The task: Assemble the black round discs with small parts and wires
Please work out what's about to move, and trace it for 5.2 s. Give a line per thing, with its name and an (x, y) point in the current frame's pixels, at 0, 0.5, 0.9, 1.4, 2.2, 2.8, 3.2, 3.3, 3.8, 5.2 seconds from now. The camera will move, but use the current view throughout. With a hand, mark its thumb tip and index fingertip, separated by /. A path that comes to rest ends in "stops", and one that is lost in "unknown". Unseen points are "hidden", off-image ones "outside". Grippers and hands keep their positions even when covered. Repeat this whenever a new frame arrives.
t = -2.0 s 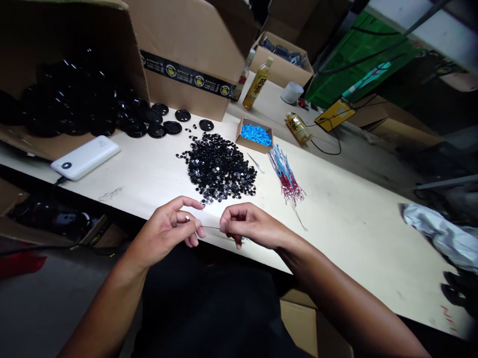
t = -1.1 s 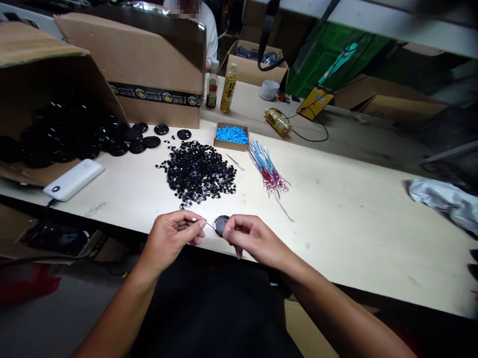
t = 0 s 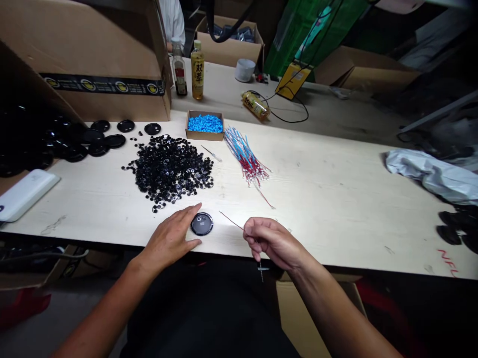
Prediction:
black round disc: (202, 224) (195, 212) (187, 210) (184, 204) stops
thin red wire: (240, 228) (239, 224) (218, 229) (209, 225) (210, 221) (212, 222) (208, 224) (207, 226) (206, 224) (209, 217)
left hand: (197, 239)/(199, 204) (197, 225)/(191, 196) (182, 220)/(183, 194) (183, 218)/(177, 189) (184, 221)/(176, 191) (185, 223)/(177, 193) (182, 221)/(175, 193) (181, 220)/(175, 192) (182, 220)/(175, 192) (186, 223)/(181, 198)
right hand: (246, 233)/(247, 237) (248, 231)/(250, 236) (229, 235)/(232, 240) (217, 232)/(221, 235) (216, 221)/(219, 226) (218, 224)/(221, 227) (216, 228)/(219, 231) (216, 229)/(219, 232) (213, 228)/(216, 231) (215, 219)/(217, 224)

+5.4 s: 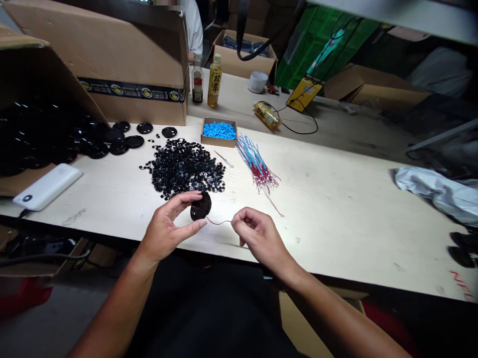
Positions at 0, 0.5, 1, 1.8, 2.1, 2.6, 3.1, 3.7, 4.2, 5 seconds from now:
thin red wire: (227, 221) (229, 215) (224, 221) (229, 213) (229, 212) (228, 215) (229, 212) (223, 217) (219, 222) (235, 242)
left hand: (207, 222)/(201, 200) (203, 220)/(200, 201) (200, 215)/(196, 198) (206, 221)/(202, 201) (207, 222)/(204, 203) (207, 222)/(208, 210) (207, 223)/(209, 209) (207, 221)/(210, 203) (211, 224)/(214, 209) (207, 218)/(205, 210)
right hand: (232, 222)/(234, 227) (234, 218)/(236, 223) (230, 224)/(233, 228) (235, 215)/(238, 219) (234, 215)/(236, 220) (232, 216)/(233, 222) (235, 214)/(236, 218) (230, 218)/(230, 222) (221, 224)/(222, 229) (221, 213)/(215, 221)

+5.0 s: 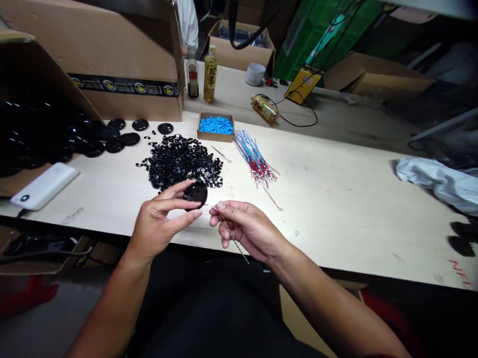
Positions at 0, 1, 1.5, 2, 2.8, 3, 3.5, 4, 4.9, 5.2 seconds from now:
black round disc: (196, 196) (199, 200) (202, 202) (204, 204) (203, 213) (203, 216) (203, 223) (199, 234) (200, 225) (199, 223)
thin red wire: (230, 235) (213, 209) (214, 208) (213, 206) (210, 217) (209, 219) (210, 223) (204, 234) (203, 229) (201, 228)
left hand: (202, 213)/(201, 204) (204, 220)/(202, 206) (206, 219)/(205, 209) (204, 221)/(203, 210) (200, 232)/(200, 222) (198, 234)/(199, 225) (197, 240)/(198, 231) (191, 246)/(194, 238) (201, 232)/(202, 230) (199, 232)/(200, 229)
right hand: (215, 206)/(211, 215) (224, 214)/(222, 218) (225, 209)/(224, 213) (224, 205)/(222, 210) (220, 214)/(219, 218) (218, 217)/(220, 220) (215, 224)/(221, 224) (207, 239)/(207, 231) (208, 232)/(210, 229) (208, 232)/(209, 230)

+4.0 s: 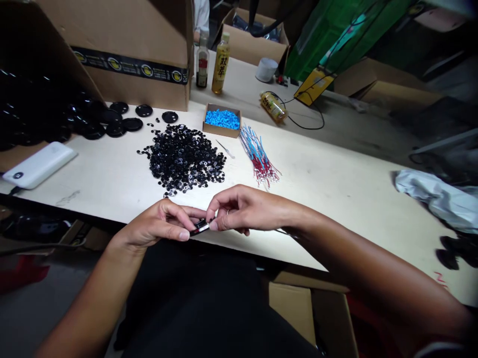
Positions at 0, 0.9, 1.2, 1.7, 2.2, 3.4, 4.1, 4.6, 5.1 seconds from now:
black round disc: (200, 227) (201, 218) (200, 215) (201, 212) (201, 199) (203, 203) (207, 206) (217, 206) (233, 205)
thin red wire: (205, 227) (203, 222) (202, 221) (206, 216) (206, 204) (213, 205) (215, 209) (221, 207) (237, 208)
left hand: (191, 238)/(194, 230) (201, 225)/(202, 223) (200, 225)/(201, 221) (204, 219)/(201, 211) (199, 214)/(189, 186) (207, 204)/(197, 202) (209, 207)/(200, 205) (212, 206)/(206, 205) (232, 206)/(221, 204)
right hand: (209, 232)/(208, 225) (208, 225)/(210, 222) (208, 226)/(209, 224) (210, 220)/(211, 218) (209, 208)/(210, 209) (222, 210)/(223, 214) (222, 211)/(224, 215) (229, 212)/(233, 215) (245, 213)/(246, 214)

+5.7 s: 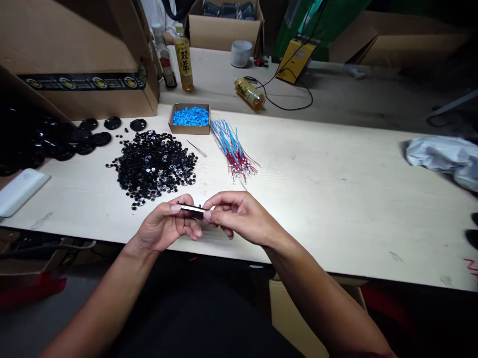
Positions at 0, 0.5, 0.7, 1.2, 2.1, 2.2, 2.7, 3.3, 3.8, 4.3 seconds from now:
black round disc: (191, 211) (195, 205) (186, 206) (151, 210) (140, 209) (141, 209) (144, 212) (141, 216) (139, 219) (149, 212)
thin red wire: (194, 209) (200, 208) (190, 209) (155, 213) (150, 207) (152, 206) (154, 208) (143, 218) (143, 221) (153, 213)
left hand: (184, 208)/(192, 210) (196, 210)/(202, 197) (190, 213)/(193, 208) (155, 215)/(157, 209) (140, 213)/(141, 208) (141, 213)/(141, 208) (142, 217)/(142, 212) (131, 223)/(138, 217) (127, 226)/(139, 220) (143, 216)/(151, 198)
right hand: (203, 216)/(204, 213) (209, 212)/(204, 213) (195, 214)/(190, 215) (158, 218)/(155, 216) (158, 210)/(160, 214) (158, 211)/(161, 215) (155, 213)/(164, 216) (139, 221)/(158, 211) (144, 225)/(152, 216) (155, 216)/(159, 211)

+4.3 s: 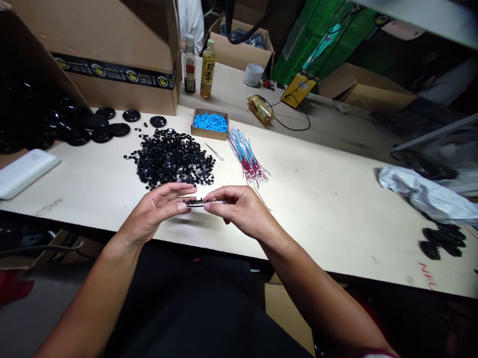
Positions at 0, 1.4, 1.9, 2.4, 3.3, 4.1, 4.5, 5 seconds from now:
black round disc: (194, 203) (195, 197) (194, 198) (192, 204) (191, 206) (194, 214) (205, 220) (220, 239)
thin red wire: (198, 205) (204, 194) (203, 194) (202, 200) (195, 205) (199, 210) (208, 222) (222, 238)
left hand: (190, 206)/(193, 190) (196, 200)/(191, 197) (195, 202)/(189, 201) (191, 209)/(186, 207) (188, 209)/(193, 200) (196, 211)/(190, 208) (206, 224)/(196, 222) (220, 244)/(209, 240)
right hand: (204, 207)/(202, 203) (212, 198)/(209, 200) (211, 199)/(206, 202) (205, 204)/(204, 207) (198, 211)/(203, 209) (198, 217)/(200, 208) (212, 228)/(212, 219) (231, 247)/(227, 230)

